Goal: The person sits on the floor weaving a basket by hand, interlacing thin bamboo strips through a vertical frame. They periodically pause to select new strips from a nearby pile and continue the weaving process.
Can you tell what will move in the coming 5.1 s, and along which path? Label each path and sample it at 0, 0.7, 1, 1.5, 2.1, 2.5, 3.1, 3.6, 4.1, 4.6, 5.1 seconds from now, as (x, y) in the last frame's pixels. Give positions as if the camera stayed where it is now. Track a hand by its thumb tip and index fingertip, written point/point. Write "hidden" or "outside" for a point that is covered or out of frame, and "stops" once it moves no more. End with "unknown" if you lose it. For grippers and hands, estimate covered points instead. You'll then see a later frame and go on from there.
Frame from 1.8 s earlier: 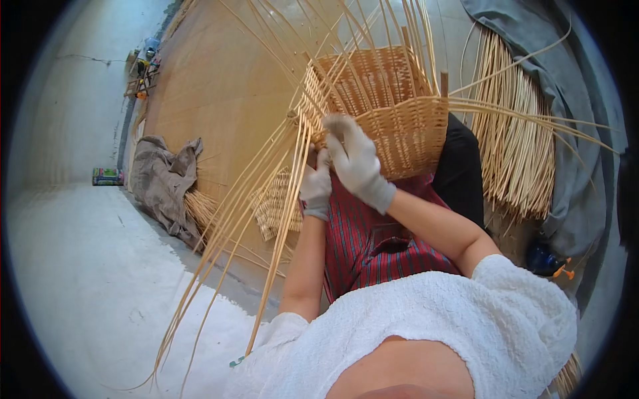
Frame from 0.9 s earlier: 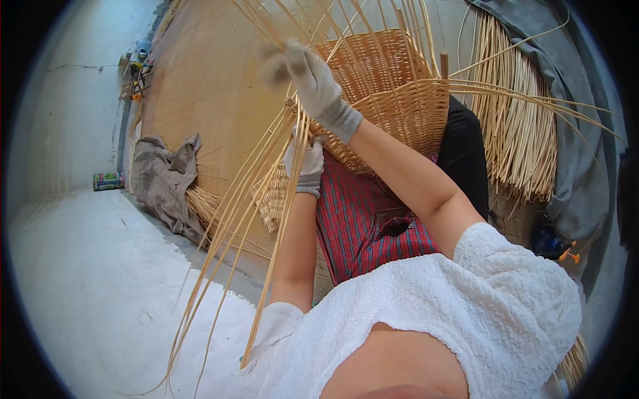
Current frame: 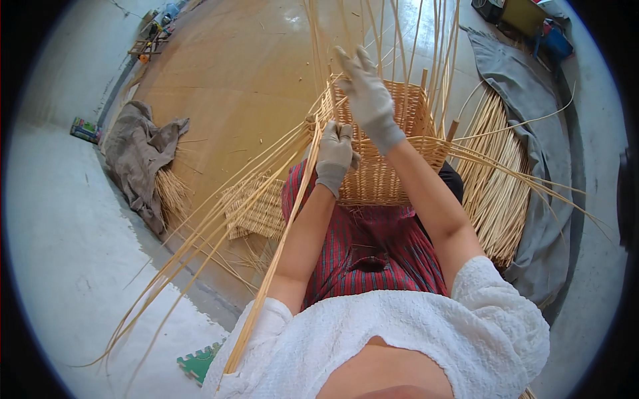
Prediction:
partly woven wicker basket: (382, 142) (386, 142) (377, 140) stops
left hand: (350, 126)/(346, 133) (349, 115)/(343, 114) (386, 129)/(379, 133) (414, 125)/(413, 116) (369, 161)/(368, 152) (295, 179)/(296, 170) (290, 176)/(303, 169) (343, 139)/(327, 125) (332, 131)/(314, 125) (335, 152)/(320, 140) (370, 130)/(366, 137)
right hand: (350, 84)/(351, 55) (427, 132)/(432, 129) (410, 89)/(413, 65) (477, 141)/(480, 139) (457, 131)/(460, 119) (294, 251)/(285, 234) (419, 122)/(404, 126) (411, 134)/(409, 126) (339, 56)/(341, 30) (427, 138)/(423, 135) (400, 99)/(402, 72)

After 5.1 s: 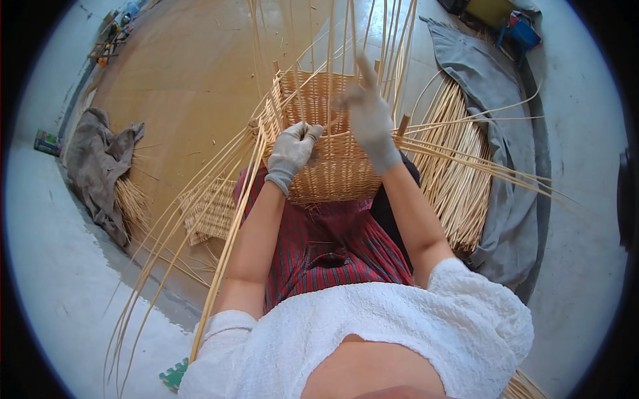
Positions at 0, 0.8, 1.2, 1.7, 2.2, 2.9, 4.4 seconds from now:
left hand: (321, 128)/(318, 136) (362, 126)/(353, 124) (356, 140)/(347, 131) (260, 153)/(257, 148) (259, 175)/(263, 166) (299, 130)/(296, 119) (381, 124)/(376, 130)
right hand: (351, 96)/(354, 69) (395, 94)/(396, 77) (390, 152)/(400, 132) (246, 237)/(228, 233) (355, 112)/(360, 101) (372, 119)/(364, 100) (439, 88)/(446, 70)

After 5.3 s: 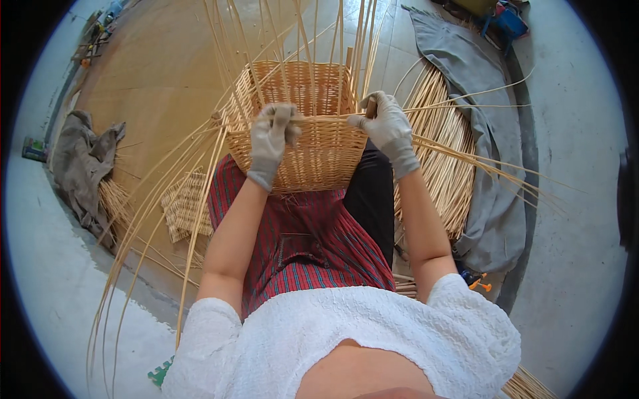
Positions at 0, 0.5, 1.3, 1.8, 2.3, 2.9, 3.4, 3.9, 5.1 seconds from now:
left hand: (294, 106)/(298, 101) (253, 155)/(254, 150) (199, 172)/(212, 161) (252, 116)/(240, 95) (251, 113)/(235, 100) (259, 136)/(254, 132) (290, 112)/(280, 116) (337, 101)/(327, 109) (241, 151)/(226, 130)
right hand: (351, 118)/(368, 104) (372, 95)/(381, 90) (332, 96)/(313, 119) (276, 65)/(266, 51) (239, 61)/(223, 37) (347, 120)/(348, 115) (358, 104)/(359, 88) (385, 75)/(398, 55) (209, 73)/(227, 59)

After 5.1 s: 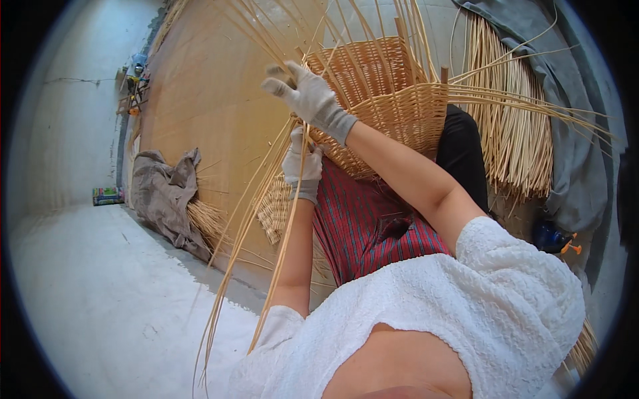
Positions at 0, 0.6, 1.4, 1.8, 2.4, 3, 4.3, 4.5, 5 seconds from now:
partly woven wicker basket: (377, 106) (366, 113) (365, 111) (366, 108) (372, 104) (372, 106) (364, 106) (374, 104) (372, 104)
left hand: (323, 146)/(302, 130) (321, 145)/(298, 132) (336, 99)/(329, 97) (373, 84)/(375, 92) (376, 70)/(352, 57) (327, 132)/(320, 128) (317, 113)/(296, 105) (340, 122)/(334, 115) (352, 91)/(343, 90)
right hand: (268, 84)/(280, 66) (364, 94)/(356, 107) (402, 97)/(390, 96) (383, 53)/(378, 32) (460, 63)/(462, 57) (438, 67)/(438, 52) (384, 85)/(376, 73) (420, 96)/(420, 89) (424, 75)/(416, 68)

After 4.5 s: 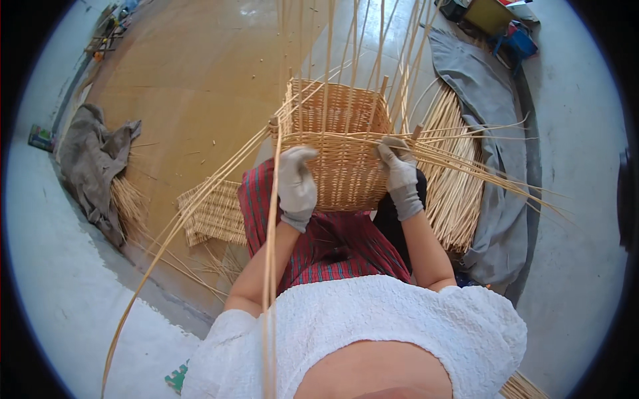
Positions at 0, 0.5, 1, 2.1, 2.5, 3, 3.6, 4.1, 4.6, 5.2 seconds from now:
left hand: (306, 149)/(304, 141) (326, 125)/(318, 120) (370, 123)/(358, 120) (271, 168)/(271, 153) (309, 127)/(302, 112) (300, 130)/(295, 117) (350, 128)/(340, 125) (385, 149)/(396, 121) (393, 144)/(392, 127) (403, 135)/(408, 117)
right hand: (381, 147)/(383, 141) (395, 133)/(390, 125) (425, 127)/(435, 113) (351, 118)/(351, 111) (329, 87)/(321, 63) (306, 113)/(323, 86) (387, 124)/(397, 107) (423, 113)/(425, 98) (383, 149)/(391, 124) (404, 123)/(411, 117)

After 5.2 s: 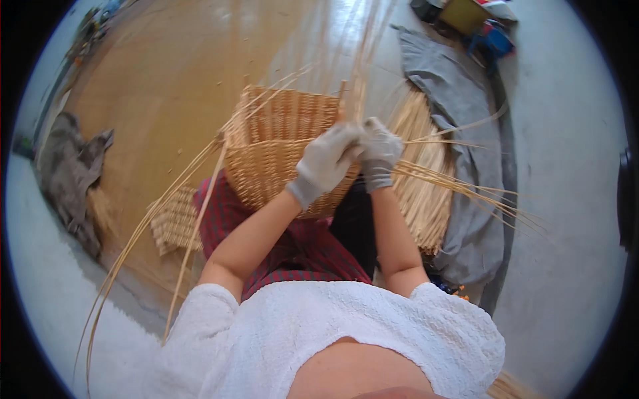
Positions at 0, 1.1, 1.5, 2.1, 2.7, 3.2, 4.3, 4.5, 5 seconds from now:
left hand: (351, 139)/(355, 121) (249, 142)/(238, 133) (241, 134)/(233, 128) (265, 151)/(253, 132) (297, 142)/(288, 113) (316, 160)/(328, 140) (245, 166)/(227, 146) (249, 162)/(240, 143) (269, 132)/(260, 115)
right hand: (357, 127)/(366, 121) (288, 115)/(284, 99) (247, 88)/(244, 47) (333, 145)/(329, 141) (359, 135)/(363, 124) (378, 168)/(376, 155) (287, 113)/(274, 110) (317, 130)/(304, 132) (311, 94)/(326, 65)

